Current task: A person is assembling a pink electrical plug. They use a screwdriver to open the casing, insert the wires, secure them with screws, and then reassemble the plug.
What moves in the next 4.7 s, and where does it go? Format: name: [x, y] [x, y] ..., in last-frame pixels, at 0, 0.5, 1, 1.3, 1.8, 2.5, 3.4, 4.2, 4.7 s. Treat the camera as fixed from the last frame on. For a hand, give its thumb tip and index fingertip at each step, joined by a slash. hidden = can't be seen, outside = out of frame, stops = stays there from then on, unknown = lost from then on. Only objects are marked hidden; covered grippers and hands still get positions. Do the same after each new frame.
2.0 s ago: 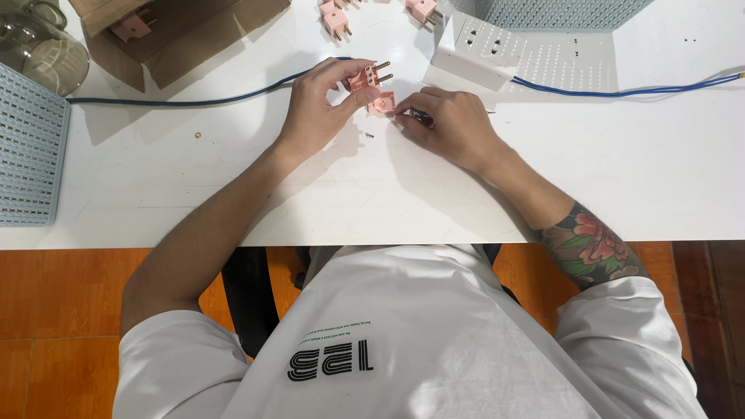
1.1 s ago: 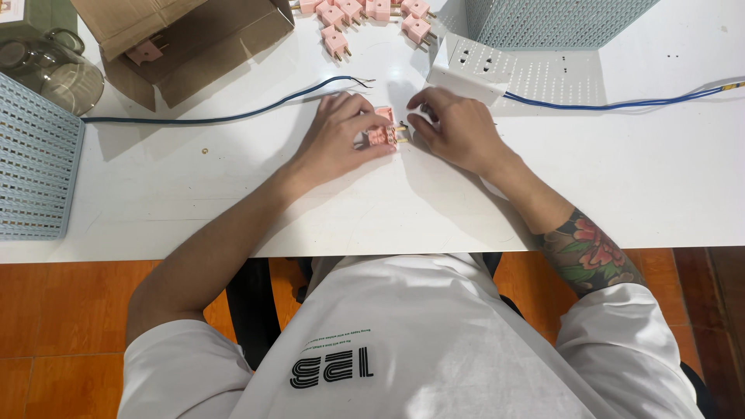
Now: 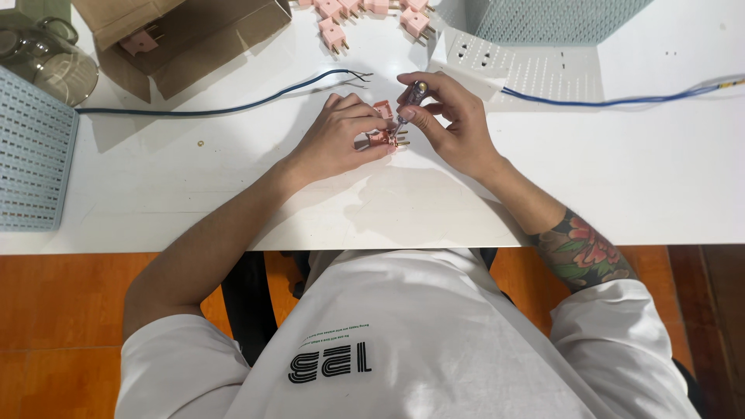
clear-handled screwdriver: [407, 106] [403, 112] [400, 110] [399, 114] [399, 118] [402, 116] [405, 117] stops
right hand: [403, 111]/[403, 81] [401, 114]/[401, 82] [397, 111]/[393, 76] [392, 111]/[387, 81] [399, 118]/[391, 89] [394, 115]/[395, 87] [416, 104]/[398, 76] [410, 112]/[398, 89] [402, 119]/[397, 89]

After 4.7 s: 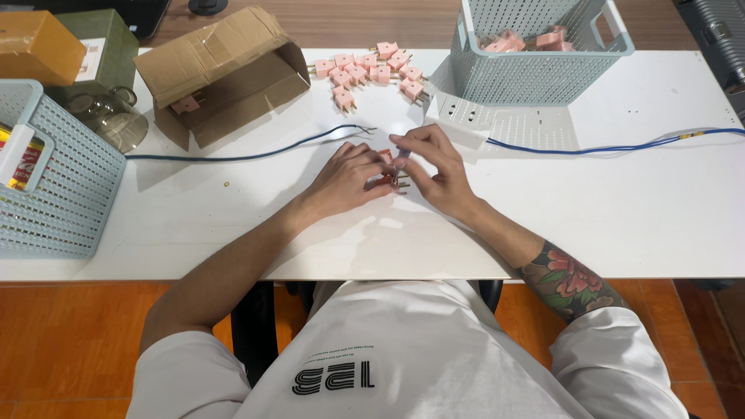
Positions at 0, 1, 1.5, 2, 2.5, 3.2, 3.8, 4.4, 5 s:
clear-handled screwdriver: [399, 161] [423, 132] [408, 148] [407, 151] [406, 152] [405, 151] [404, 153] [422, 128] [406, 134]
left hand: [396, 188]/[391, 175] [370, 164]/[374, 143] [392, 190]/[388, 175] [393, 192]/[389, 176] [393, 193]/[388, 177] [394, 193]/[386, 178] [390, 193]/[386, 175] [373, 161]/[368, 141] [376, 164]/[373, 154]
right hand: [399, 159]/[394, 134] [431, 126]/[441, 93] [411, 143]/[419, 121] [406, 149]/[415, 127] [404, 152]/[412, 130] [414, 146]/[411, 122] [408, 149]/[402, 125] [430, 125]/[434, 107] [420, 148]/[413, 131]

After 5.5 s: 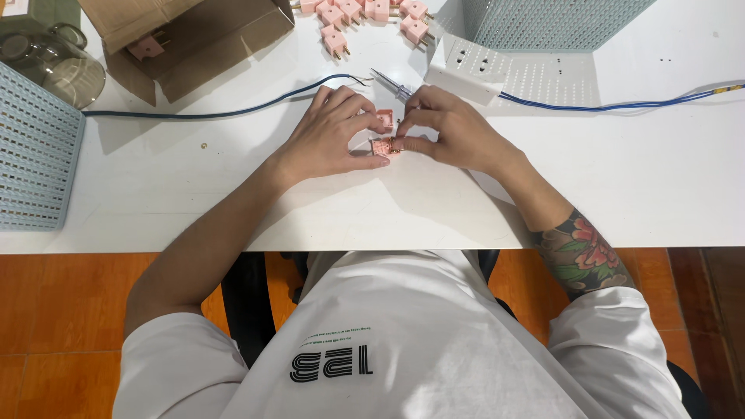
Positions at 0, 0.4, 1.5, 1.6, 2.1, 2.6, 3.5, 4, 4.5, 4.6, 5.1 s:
dark blue cable with stripped ends: [227, 114] [227, 114] [227, 114] [227, 114] [227, 114] [227, 114] [230, 112] [240, 127] [239, 127] [236, 129] [233, 130]
brass plug pin: hidden hidden hidden hidden hidden [403, 136] [403, 136] [401, 137] [396, 126] [393, 126] [389, 124]
left hand: [385, 160]/[380, 132] [383, 157]/[372, 139] [351, 124]/[349, 96] [357, 129]/[355, 99] [368, 127]/[366, 109] [393, 149]/[391, 135] [355, 87]/[356, 63] [384, 162]/[359, 142] [382, 137]/[365, 133] [367, 123]/[364, 126] [376, 127]/[364, 134]
right hand: [396, 145]/[400, 134] [394, 152]/[398, 140] [394, 152]/[390, 138] [394, 154]/[392, 134] [398, 157]/[395, 127] [405, 154]/[403, 119] [406, 131]/[402, 118] [403, 144]/[402, 133] [402, 133]/[403, 124] [399, 132]/[401, 124] [392, 129]/[391, 122]

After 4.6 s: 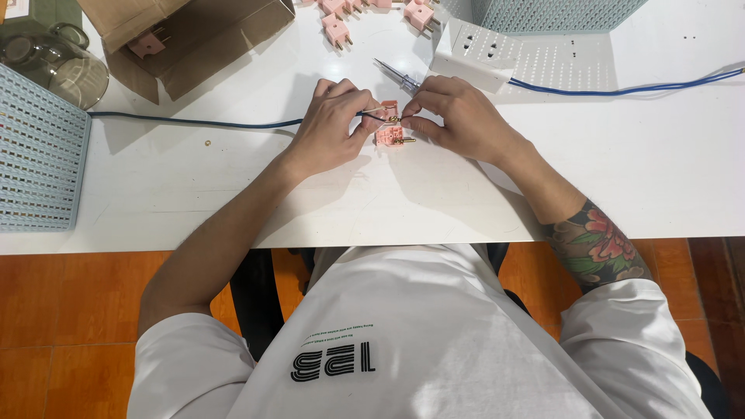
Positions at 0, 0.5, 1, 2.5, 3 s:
brass plug pin: [398, 119] [394, 117] [405, 105] [403, 108] [399, 112]
left hand: [372, 116]/[369, 119] [382, 120]/[369, 128] [377, 103]/[369, 124] [399, 140]/[395, 107] [394, 112]/[398, 109]
right hand: [405, 124]/[407, 115] [398, 121]/[397, 114] [404, 113]/[402, 104] [401, 111]/[395, 103] [400, 111]/[400, 107]

